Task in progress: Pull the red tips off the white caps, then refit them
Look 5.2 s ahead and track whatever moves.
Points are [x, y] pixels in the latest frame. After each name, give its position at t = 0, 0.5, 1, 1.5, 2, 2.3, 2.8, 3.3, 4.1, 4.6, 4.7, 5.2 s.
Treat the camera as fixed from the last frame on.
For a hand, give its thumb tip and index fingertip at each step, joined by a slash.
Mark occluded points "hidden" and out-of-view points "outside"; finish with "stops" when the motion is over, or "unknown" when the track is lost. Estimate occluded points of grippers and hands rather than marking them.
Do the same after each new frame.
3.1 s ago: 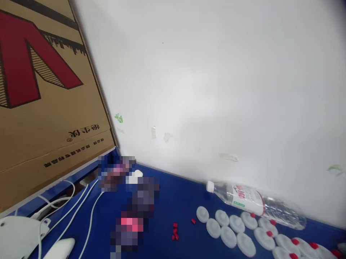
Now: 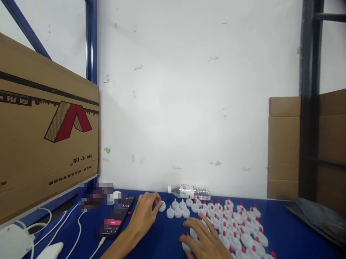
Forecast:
white nozzle cap: [162, 206] [187, 238] [185, 249] [185, 252] [185, 252] [185, 252] [191, 235] [193, 232] [192, 235] [191, 239] [190, 235] [178, 229]
left hand: [162, 201]/[162, 205] [167, 210]/[170, 217] [158, 210]/[161, 213] [158, 212]/[163, 216] [156, 212]/[166, 202] [161, 209]/[166, 209] [165, 212]/[168, 215] [175, 223]/[188, 226] [182, 230]/[182, 247] [184, 232]/[182, 249] [183, 227]/[183, 239] [173, 218]/[174, 222]
right hand: [187, 240]/[182, 239] [186, 244]/[182, 230] [183, 253]/[180, 238] [183, 256]/[180, 242] [180, 258]/[179, 243] [179, 256]/[179, 243] [190, 239]/[185, 228] [192, 238]/[186, 227] [194, 240]/[191, 230] [191, 244]/[191, 231] [188, 244]/[189, 224] [186, 247]/[185, 237]

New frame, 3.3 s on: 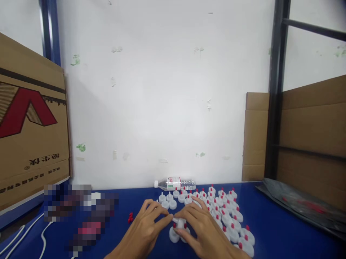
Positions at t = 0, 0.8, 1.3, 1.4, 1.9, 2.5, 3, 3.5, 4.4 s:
white nozzle cap: [180, 224] [180, 226] [180, 231] [179, 226] [167, 223] stops
white nozzle cap: [165, 205] [165, 205] [165, 205] [165, 205] [165, 205] [165, 205] [165, 205] [165, 205] [158, 221]
left hand: [161, 218]/[175, 219] [169, 224]/[169, 241] [171, 226]/[169, 242] [169, 221]/[170, 233] [159, 213]/[161, 217] [129, 205]/[133, 214] [131, 218]/[132, 222] [152, 203]/[158, 196] [148, 213]/[156, 217]
right hand: [178, 230]/[173, 220] [181, 232]/[178, 223] [177, 236]/[177, 223] [175, 236]/[175, 217] [173, 240]/[172, 230] [175, 238]/[172, 238] stops

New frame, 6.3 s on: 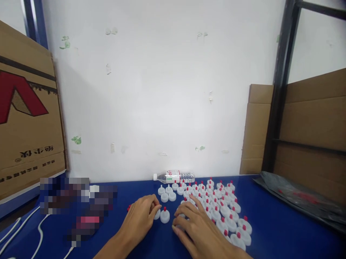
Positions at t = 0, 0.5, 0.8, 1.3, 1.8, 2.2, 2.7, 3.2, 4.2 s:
white nozzle cap: [157, 214] [162, 207] stops
left hand: [160, 205]/[160, 211] [137, 187]/[142, 187] [111, 193]/[120, 193] [106, 200]/[115, 199] [131, 190]/[134, 191] [162, 178]/[164, 180] [164, 184]/[165, 188] [160, 188]/[167, 185] [175, 223]/[182, 200]
right hand: [176, 228]/[173, 232] [176, 228]/[174, 232] [176, 229]/[174, 233] [176, 231]/[174, 235] [176, 230]/[175, 235] [175, 230]/[174, 231] [174, 230]/[173, 231] [184, 205]/[180, 194] [174, 232]/[173, 211]

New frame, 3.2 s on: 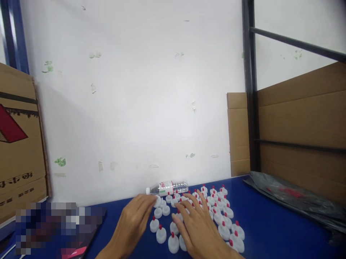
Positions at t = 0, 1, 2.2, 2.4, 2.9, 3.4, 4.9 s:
white nozzle cap: [157, 201] hidden [141, 221] stops
left hand: [150, 203]/[158, 199] [165, 240]/[169, 215] [133, 208]/[134, 211] [122, 221]/[120, 219] [126, 222]/[127, 226] [149, 202]/[153, 201] [160, 201]/[161, 206]
right hand: [174, 219]/[171, 207] [165, 251]/[163, 227] outside/[159, 246] [163, 256]/[159, 249] [164, 256]/[161, 253] [165, 253]/[160, 250] [165, 252]/[161, 254]

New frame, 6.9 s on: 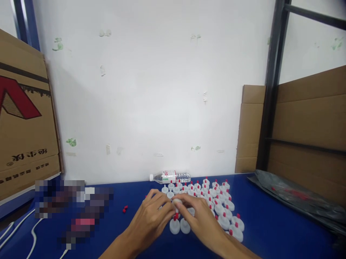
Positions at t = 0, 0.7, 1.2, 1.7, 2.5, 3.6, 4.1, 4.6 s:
white nozzle cap: [176, 204] [175, 204] [175, 203] [153, 185] [154, 198] stops
left hand: [173, 207]/[174, 213] [177, 225]/[184, 209] [172, 218]/[179, 192] [153, 185]/[158, 185] [130, 200]/[127, 202] [131, 210]/[142, 206] [133, 211]/[143, 207] unknown
right hand: [176, 202]/[169, 202] [171, 219]/[170, 208] [173, 212]/[173, 194] [180, 201]/[175, 189] [169, 232]/[162, 216] [172, 220]/[167, 209] [172, 222]/[167, 215] [162, 200]/[166, 204]

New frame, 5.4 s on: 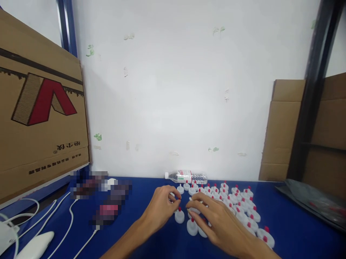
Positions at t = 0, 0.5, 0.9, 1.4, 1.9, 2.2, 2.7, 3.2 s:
white nozzle cap: [194, 204] [192, 201] [191, 202] [195, 204] [194, 202] [194, 202] [193, 198] [182, 202]
small red tip: [176, 198] [180, 198] [184, 199] [189, 200] [187, 201] [190, 201] [186, 198] [182, 196]
left hand: [180, 200]/[182, 201] [186, 202]/[185, 197] [192, 200]/[189, 201] [191, 201]/[189, 202] [193, 199]/[192, 208] [193, 199]/[192, 208] [169, 178]/[166, 181] [168, 182]/[166, 187]
right hand: [193, 211]/[187, 211] [196, 207]/[188, 211] [195, 209]/[188, 212] [193, 210]/[189, 205] [202, 206]/[196, 213] [198, 206]/[194, 214] [192, 201]/[187, 196] [191, 207]/[184, 201]

